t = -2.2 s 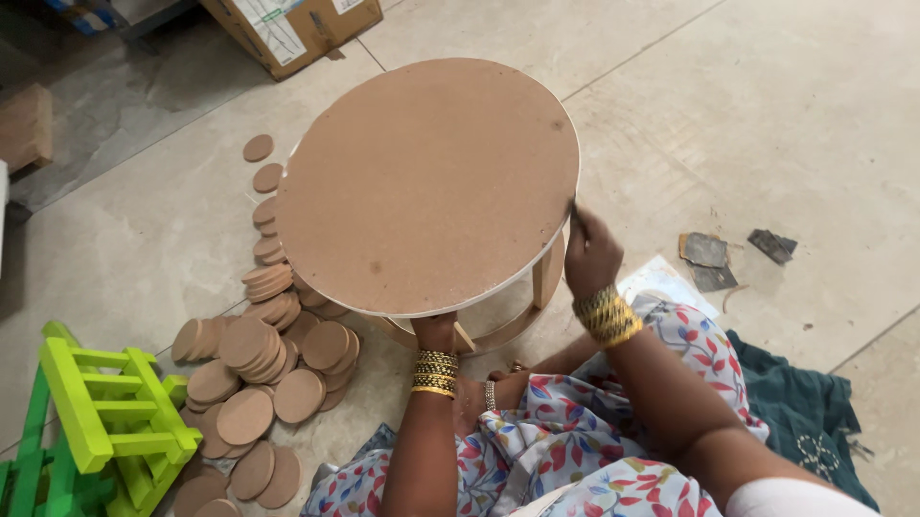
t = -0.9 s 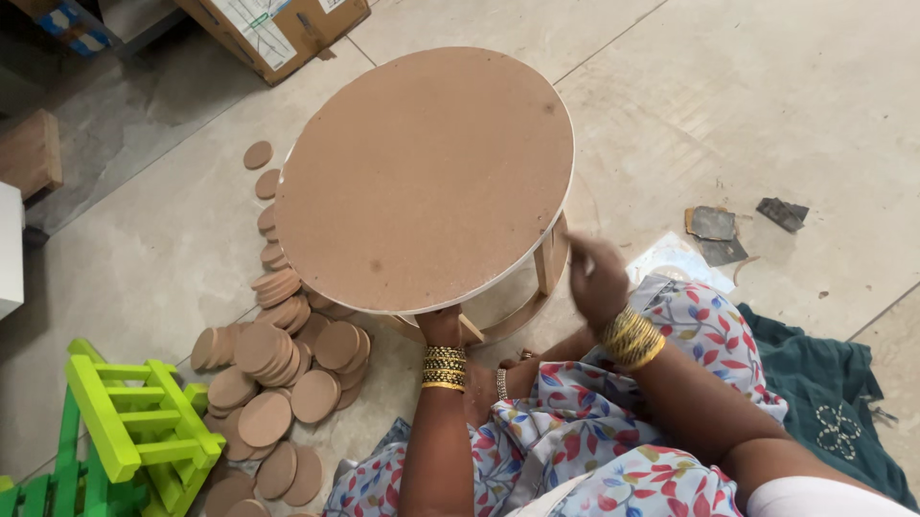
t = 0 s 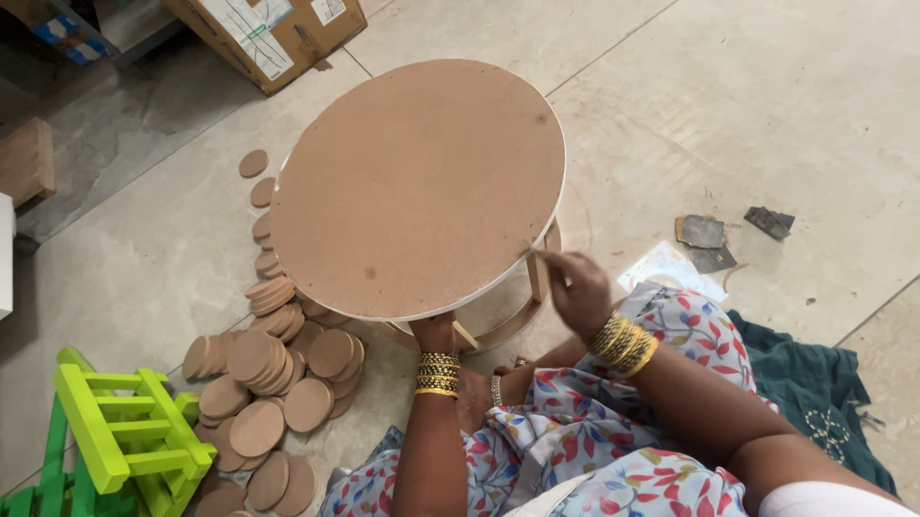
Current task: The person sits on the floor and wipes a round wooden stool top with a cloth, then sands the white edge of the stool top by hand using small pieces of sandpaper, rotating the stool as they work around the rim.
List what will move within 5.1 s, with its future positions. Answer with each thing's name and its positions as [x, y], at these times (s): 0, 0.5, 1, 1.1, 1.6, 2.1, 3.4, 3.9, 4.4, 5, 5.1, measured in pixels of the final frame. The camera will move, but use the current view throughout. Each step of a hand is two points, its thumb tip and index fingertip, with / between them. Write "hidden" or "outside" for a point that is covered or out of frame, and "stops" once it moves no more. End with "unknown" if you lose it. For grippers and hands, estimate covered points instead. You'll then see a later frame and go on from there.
small black sandpaper piece: [535, 251] [549, 263] [547, 266] [565, 222] [568, 224] [561, 226] [531, 262] [537, 248] [583, 232] [602, 223] [601, 222]
left hand: [452, 293]/[431, 280] [454, 294]/[432, 281] [455, 294]/[432, 280] [456, 294]/[434, 283] [456, 296]/[435, 285] [456, 295]/[433, 281] [458, 294]/[434, 280] [454, 295]/[434, 280] [484, 324]/[457, 308] [554, 222]/[541, 209] [554, 224]/[538, 208]
right hand: [558, 256]/[550, 242] [557, 261]/[550, 247] [555, 267]/[547, 251] [572, 237]/[568, 225] [572, 241]/[568, 229] [566, 244]/[561, 230] [541, 277]/[534, 264] [553, 261]/[545, 247] [589, 234]/[589, 224] [608, 226]/[609, 217] [606, 225]/[608, 217]

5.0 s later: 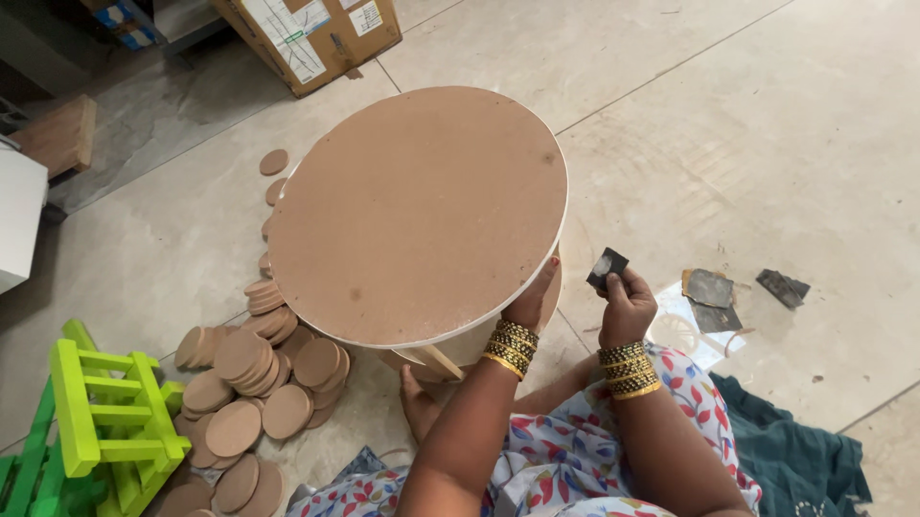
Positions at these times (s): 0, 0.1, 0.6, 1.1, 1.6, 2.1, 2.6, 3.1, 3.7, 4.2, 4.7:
round wooden stool with white edge: [418, 217] [418, 217] [448, 229] [436, 186] stops
small black sandpaper piece: [608, 269] [606, 267] [624, 263] [608, 260] [555, 237] [570, 224] [578, 230] [543, 268] [548, 234] [520, 258] [589, 261]
left hand: [557, 262]/[546, 247] [556, 265]/[543, 246] [565, 328]/[556, 296] [469, 308]/[456, 277] [477, 291]/[459, 273] [474, 285]/[465, 280] [476, 283]/[463, 272] [480, 281]/[468, 269] [499, 453]/[495, 455] [475, 379]/[465, 380] [526, 391]/[512, 397]
right hand: [613, 272]/[616, 263] [612, 271]/[614, 263] [629, 267]/[633, 258] [615, 263]/[619, 254] [554, 259]/[555, 243] [577, 238]/[578, 224] [578, 246]/[578, 234] [541, 273]/[539, 262] [542, 243]/[541, 231] [527, 262]/[520, 252] [596, 262]/[589, 251]

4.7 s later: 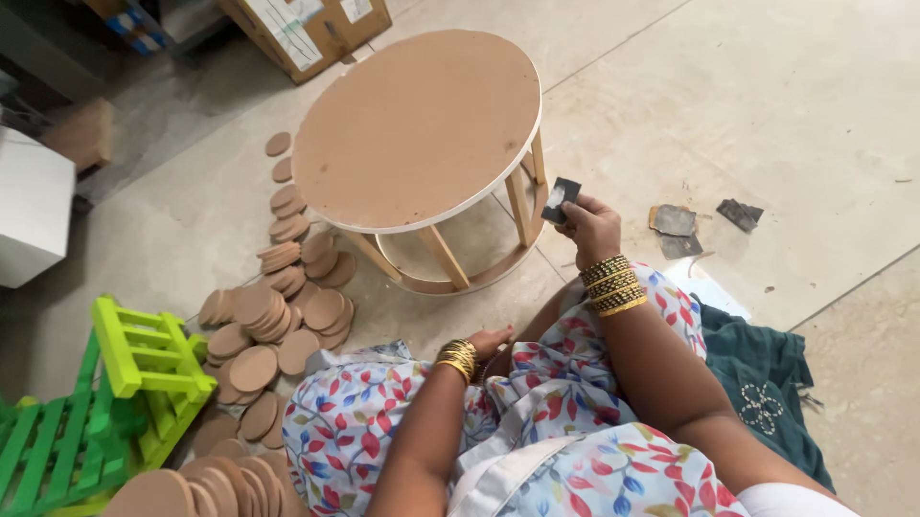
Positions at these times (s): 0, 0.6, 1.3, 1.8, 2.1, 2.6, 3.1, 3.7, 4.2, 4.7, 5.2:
round wooden stool with white edge: [417, 131] [423, 137] [416, 174] [417, 176] [399, 166] stops
small black sandpaper piece: [561, 200] [541, 176] [514, 224] [493, 248] [532, 198] [541, 187] [544, 185] [530, 206] [529, 210] [534, 197] [538, 187]
left hand: [516, 331]/[506, 341] [474, 247]/[456, 246] [425, 281]/[420, 283] [422, 287]/[406, 282] [464, 323]/[449, 280] [566, 490]/[614, 446] [606, 495]/[666, 488] [618, 466]/[675, 476] [661, 491]/[714, 501] unknown
right hand: [566, 199]/[562, 191] [540, 183]/[540, 169] [526, 236]/[523, 220] [510, 258]/[506, 240] [535, 212]/[534, 195] [544, 198]/[542, 187] [550, 198]/[546, 186] [537, 220]/[534, 206] [532, 223]/[532, 211] [536, 209]/[536, 198] [549, 202]/[547, 188]

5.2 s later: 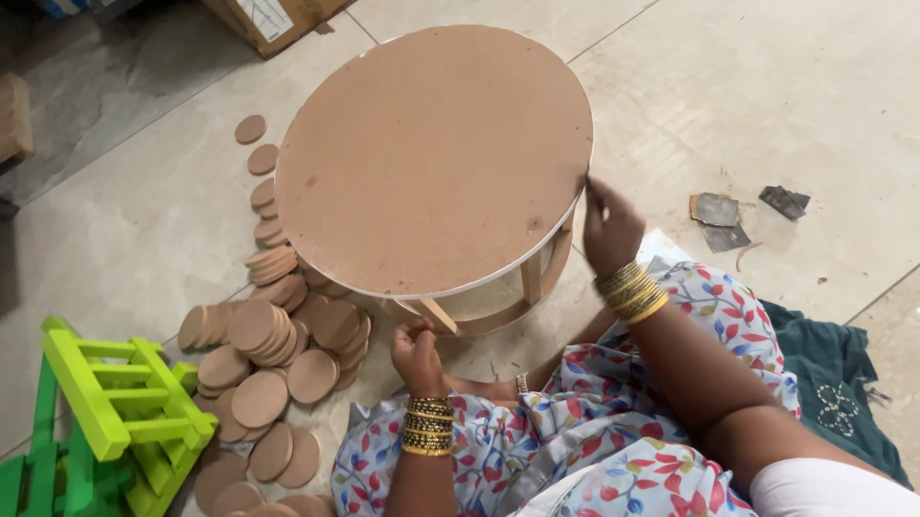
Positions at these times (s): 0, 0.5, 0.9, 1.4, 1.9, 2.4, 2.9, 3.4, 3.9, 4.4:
round wooden stool with white edge: [434, 161] [434, 166] [426, 174] [420, 184] stops
small black sandpaper piece: [585, 178] [593, 185] [611, 177] [602, 173] [592, 165] [577, 165] [575, 172] [573, 183] [566, 208] [560, 221]
left hand: [434, 325]/[428, 320] [441, 317]/[408, 315] [439, 313]/[421, 312] [433, 322]/[419, 319] stops
right hand: [598, 195]/[596, 179] [602, 198]/[603, 183] [607, 192]/[611, 179] [600, 191]/[601, 178] [596, 182]/[597, 168] [588, 181]/[588, 167] [585, 192]/[585, 177] [582, 197]/[580, 185] [581, 219]/[578, 206] [578, 225]/[575, 213]

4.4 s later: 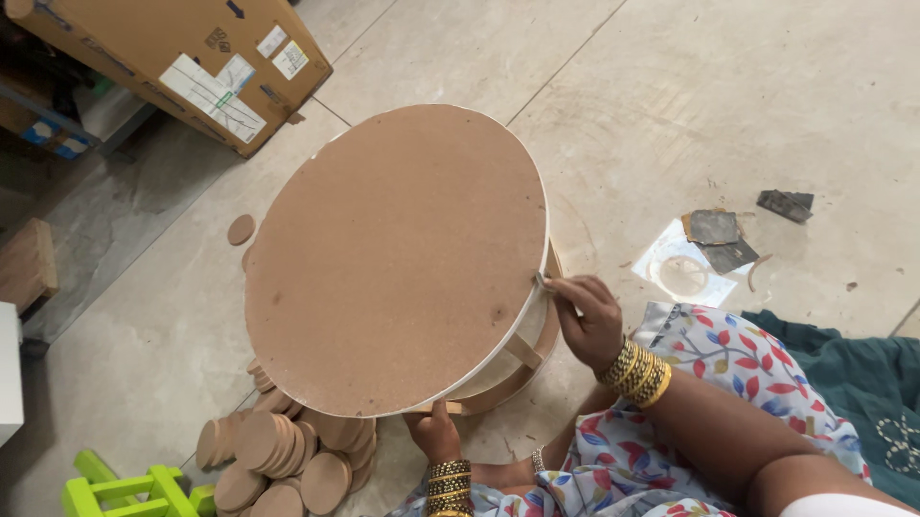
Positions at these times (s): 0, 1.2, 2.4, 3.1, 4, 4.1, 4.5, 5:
round wooden stool with white edge: [397, 260] [400, 257] [415, 230] [411, 223] [393, 245] [392, 245] [411, 254] [407, 220]
small black sandpaper piece: [540, 280] [544, 267] [566, 291] [519, 286] [595, 237] [595, 235] [615, 224] [552, 219]
left hand: [439, 394]/[423, 389] [441, 393]/[420, 391] [455, 370]/[421, 373] [464, 370]/[426, 364] [479, 308]/[476, 298] [477, 318]/[476, 308] [447, 378]/[446, 372] [393, 345]/[392, 343]
right hand: [560, 280]/[554, 269] [554, 280]/[548, 270] [567, 302]/[564, 294] [535, 302]/[528, 293] [600, 241]/[598, 231] [600, 240]/[599, 229] [618, 229]/[618, 219] [560, 236]/[560, 221]

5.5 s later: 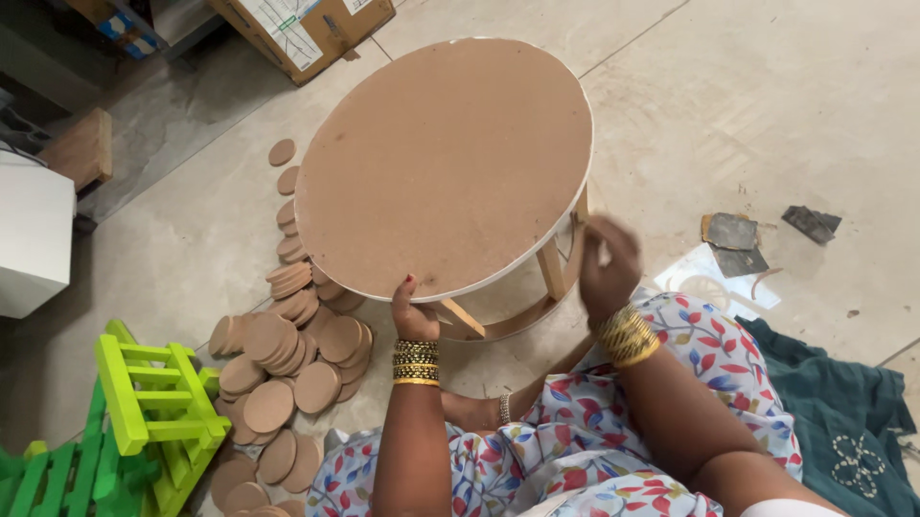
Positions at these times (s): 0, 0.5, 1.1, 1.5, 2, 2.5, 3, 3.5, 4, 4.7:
small black sandpaper piece: [582, 220] [564, 255] [582, 220] [506, 281] [515, 259] [557, 220] [604, 172] [608, 181] [602, 191] [599, 149]
left hand: [410, 282]/[411, 277] [418, 277]/[420, 273] [424, 275]/[426, 267] [425, 273]/[428, 267] [417, 273]/[423, 260] [416, 273]/[428, 261] [411, 276]/[427, 266] [400, 288]/[414, 274] stops
right hand: [576, 237]/[577, 226] [561, 262]/[556, 251] [582, 239]/[579, 227] [527, 294]/[518, 282] [518, 282]/[511, 267] [559, 245]/[556, 231] [603, 186]/[600, 176] [604, 197]/[602, 186] [609, 201]/[609, 190] [601, 162]/[604, 148]

